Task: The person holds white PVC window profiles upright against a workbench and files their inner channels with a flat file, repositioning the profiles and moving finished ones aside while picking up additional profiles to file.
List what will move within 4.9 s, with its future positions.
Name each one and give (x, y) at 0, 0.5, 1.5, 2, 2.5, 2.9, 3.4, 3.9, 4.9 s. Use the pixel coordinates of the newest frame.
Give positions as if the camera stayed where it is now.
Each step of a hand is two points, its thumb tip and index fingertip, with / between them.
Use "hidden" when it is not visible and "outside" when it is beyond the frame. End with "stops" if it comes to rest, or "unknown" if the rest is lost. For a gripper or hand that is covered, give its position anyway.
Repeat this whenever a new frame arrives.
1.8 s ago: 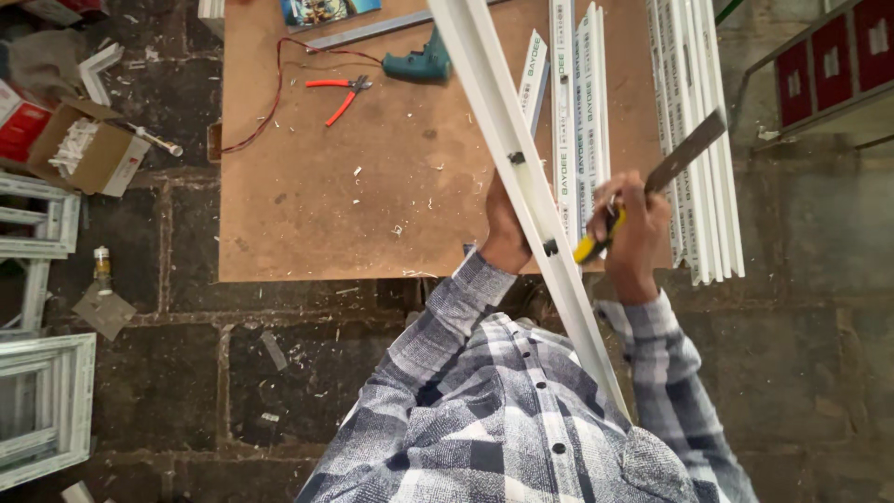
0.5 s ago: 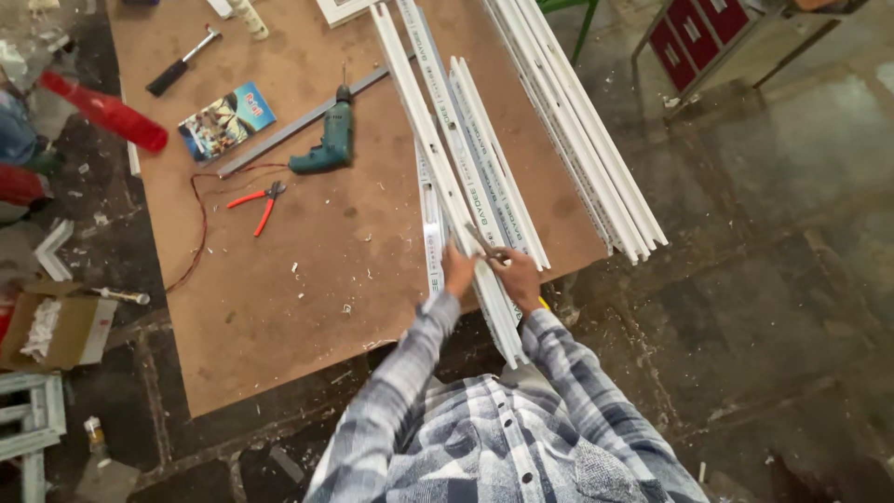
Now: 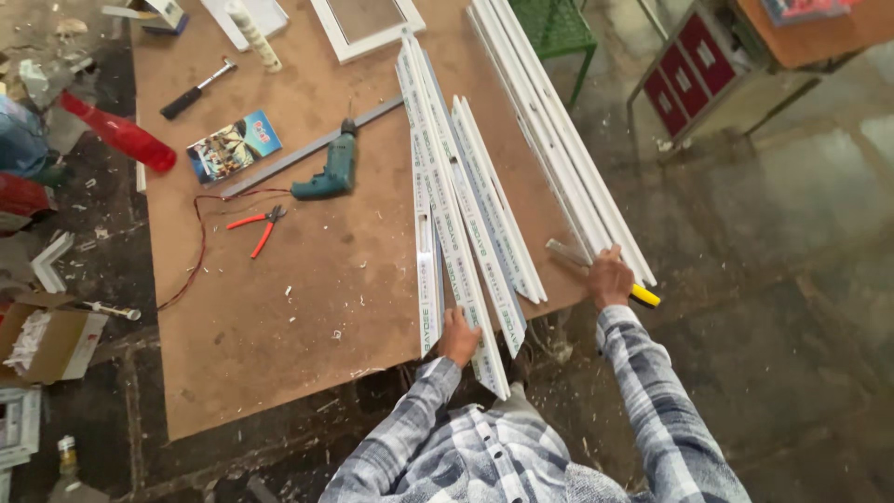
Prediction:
flat file with yellow and black handle: (601, 271) (566, 360) (547, 352) (504, 333) (492, 324) (491, 325) (484, 325) (474, 323) (502, 314)
long white PVC window profile: (450, 210) (408, 189) stops
long white PVC window profile: (555, 147) (528, 205) (460, 192) (415, 193) (405, 198) (395, 200) (388, 203) (399, 217) (401, 200)
left hand: (484, 321)/(464, 298) (493, 228)/(526, 243) (424, 173)/(484, 200) (374, 185)/(447, 204) (359, 192)/(441, 209) (356, 196)/(433, 214) (351, 199)/(428, 217) (362, 207)/(438, 227) (352, 196)/(412, 185)
right hand: (596, 246)/(601, 243) (551, 360)/(568, 359) (543, 392)/(530, 356) (520, 371)/(514, 328) (505, 359)/(500, 319) (508, 360)/(501, 319) (500, 361)/(494, 319) (492, 357)/(486, 314) (525, 345)/(520, 304)

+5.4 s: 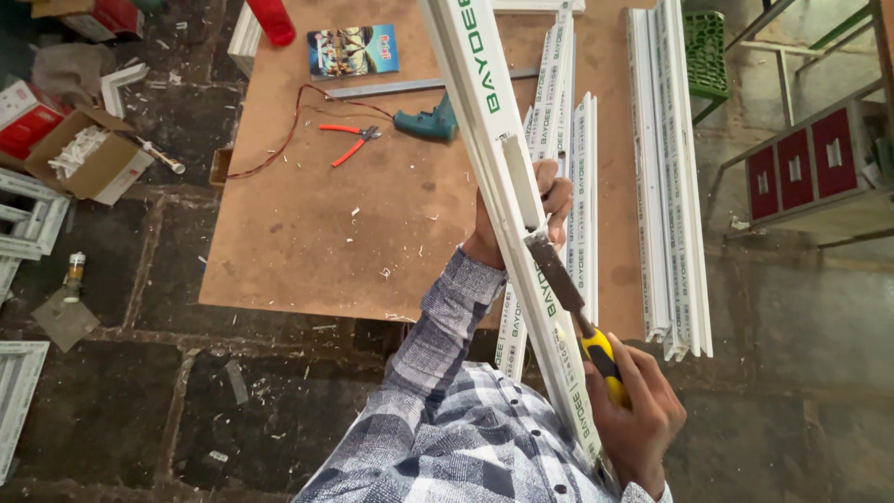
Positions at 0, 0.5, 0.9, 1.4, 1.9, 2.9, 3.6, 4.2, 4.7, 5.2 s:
flat file with yellow and black handle: (588, 330) (610, 337) (618, 338) (616, 338) (606, 314) (607, 325) (599, 283) (578, 357) (590, 380) (626, 399)
long white PVC window profile: (520, 184) (526, 191) (532, 193) (541, 194) (545, 194) (536, 190) (554, 209) (508, 208) (520, 221) (537, 233)
left hand: (503, 165)/(526, 200) (502, 169)/(521, 213) (508, 170)/(525, 216) (512, 170)/(533, 217) (509, 175)/(543, 219) (507, 177)/(528, 217) (523, 164)/(573, 201) (525, 206)/(527, 227) (530, 221)/(537, 240) (547, 230)/(548, 247)
right hand: (591, 362)/(616, 338) (609, 369)/(636, 347) (620, 372)/(645, 345) (618, 373)/(647, 350) (604, 350)/(634, 326) (607, 361)/(637, 336) (594, 322)/(627, 299) (600, 399)/(608, 360) (608, 424)/(614, 385) (651, 446)/(665, 403)

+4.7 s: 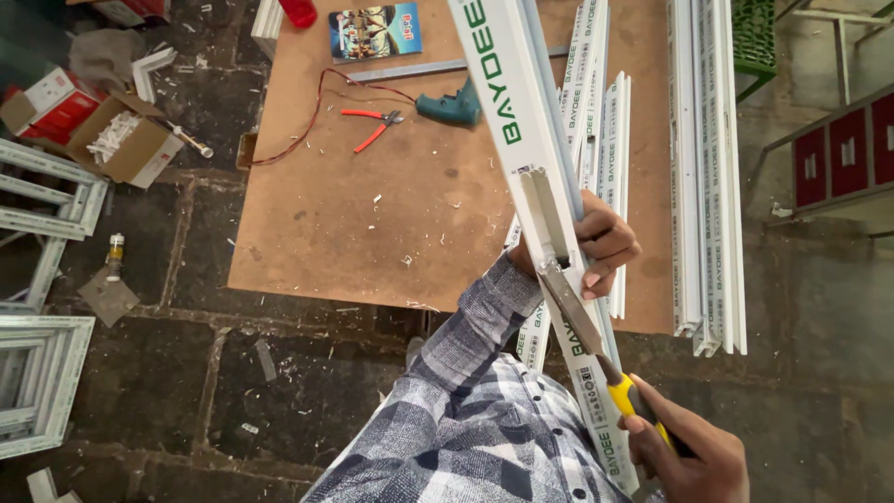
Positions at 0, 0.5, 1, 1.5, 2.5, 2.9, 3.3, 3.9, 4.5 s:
flat file with yellow and black handle: (613, 377) (651, 399) (601, 375) (585, 351) (570, 330) (570, 322) (569, 317) (557, 306) (545, 291)
long white PVC window profile: (545, 217) (563, 229) (551, 218) (546, 209) (539, 202) (541, 203) (541, 206) (538, 207) (529, 204)
left hand: (556, 217)/(563, 235) (574, 227)/(574, 243) (566, 207)/(565, 234) (552, 205)/(561, 229) (546, 200)/(554, 227) (543, 197)/(556, 227) (549, 201)/(558, 230) stops
right hand: (630, 423)/(638, 384) (676, 448)/(692, 404) (613, 421)/(629, 382) (595, 394)/(608, 359) (580, 375)/(588, 340) (580, 366)/(587, 334) (580, 360)/(582, 329) (568, 352)/(569, 322) (557, 335)/(553, 314)

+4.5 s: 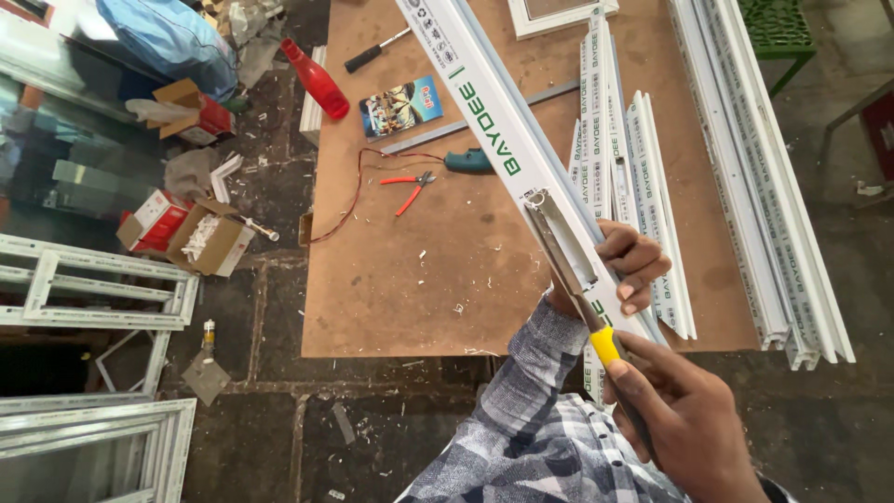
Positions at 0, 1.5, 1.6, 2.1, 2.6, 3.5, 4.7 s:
flat file with yellow and black handle: (596, 324) (637, 331) (634, 332) (639, 336) (621, 342) (711, 341) (696, 357)
long white PVC window profile: (562, 242) (597, 249) (590, 250) (588, 264) (590, 263) (565, 249) (580, 239)
left hand: (580, 237)/(589, 262) (563, 190)/(615, 206) (549, 192)/(609, 220) (543, 200)/(607, 233) (540, 193)/(603, 240) (523, 190)/(579, 225) (529, 181)/(604, 214)
right hand: (616, 368)/(610, 346) (669, 370)/(663, 355) (664, 369)/(658, 354) (666, 371)/(665, 353) (650, 383)/(647, 371) (693, 384)/(697, 363) (682, 392)/(681, 386)

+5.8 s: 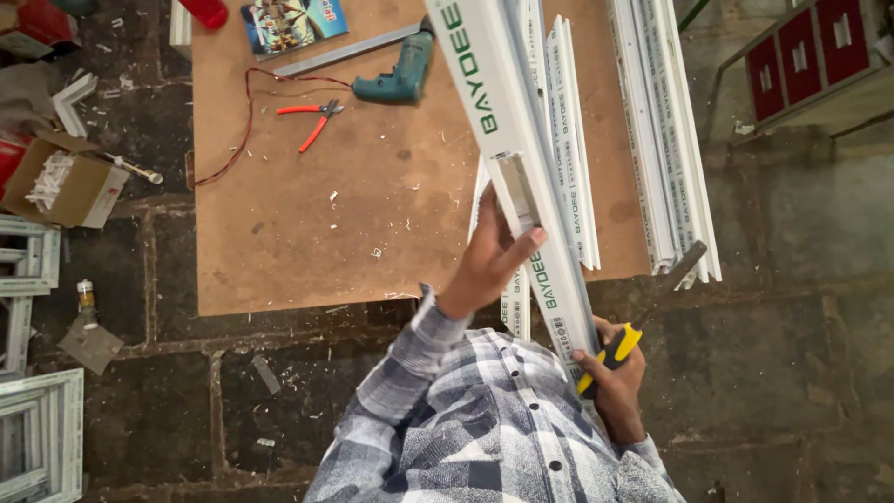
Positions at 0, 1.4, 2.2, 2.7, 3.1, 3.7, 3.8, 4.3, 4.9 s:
flat file with yellow and black handle: (638, 323) (571, 247) (667, 209) (581, 314) (591, 392) (598, 303) (582, 296) (542, 308) (532, 308)
long white PVC window profile: (518, 196) (570, 154) (567, 144) stops
long white PVC window profile: (682, 119) (682, 119) (675, 86) (640, 148) (642, 166) (489, 170) (477, 181) (420, 191) (415, 204)
left hand: (537, 234)/(511, 171) (553, 272)/(542, 251) (523, 273)/(523, 275) (563, 163)/(579, 186) (621, 127)/(642, 145) (425, 122)/(496, 145) (405, 134)/(484, 151) (333, 164)/(434, 162) (329, 173)/(431, 173)
right hand: (574, 353)/(599, 334) (552, 261)/(568, 254) (676, 220)/(679, 214) (582, 320)/(592, 319) (601, 392)/(610, 389) (587, 343)/(594, 319) (583, 340)/(575, 313) (568, 341)/(551, 298) (556, 341)/(542, 300)

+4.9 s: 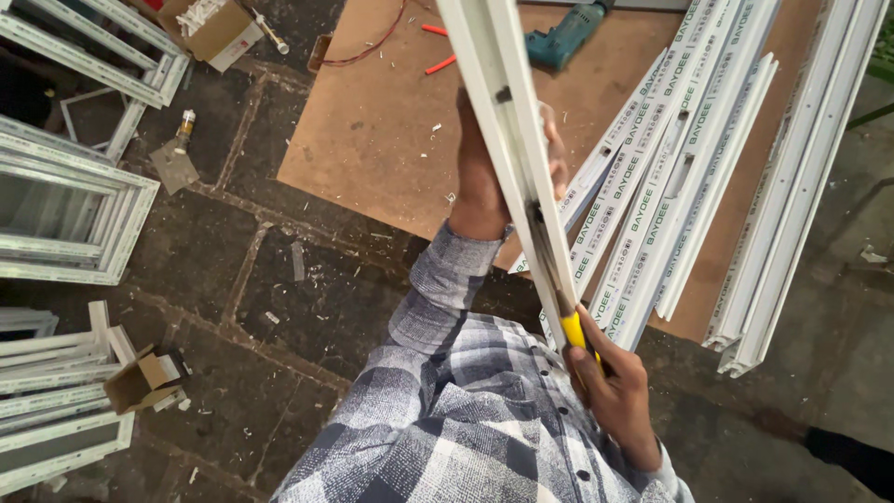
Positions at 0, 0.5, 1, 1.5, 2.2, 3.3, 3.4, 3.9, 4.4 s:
flat file with yellow and black handle: (567, 310) (566, 309) (577, 306) (568, 278) (580, 306) (574, 287) (572, 281) (593, 288) (604, 304)
long white PVC window profile: (520, 154) (525, 156) (527, 151) (559, 194) (540, 163) (541, 176) (543, 180) (546, 148) (550, 140)
left hand: (455, 90)/(547, 133) (461, 92)/(539, 113) (462, 89)/(541, 106) (497, 113)/(579, 155) (484, 103)/(558, 119) (481, 111)/(564, 142) (484, 118)/(563, 139) (474, 88)/(535, 98) (480, 76)/(547, 93)
right hand: (575, 350)/(580, 307) (574, 348)/(579, 306) (582, 346)/(588, 303) (570, 327)/(582, 283) (586, 347)/(596, 305) (580, 326)/(589, 282) (578, 323)/(585, 279) (609, 317)/(610, 299) (600, 343)/(621, 317)

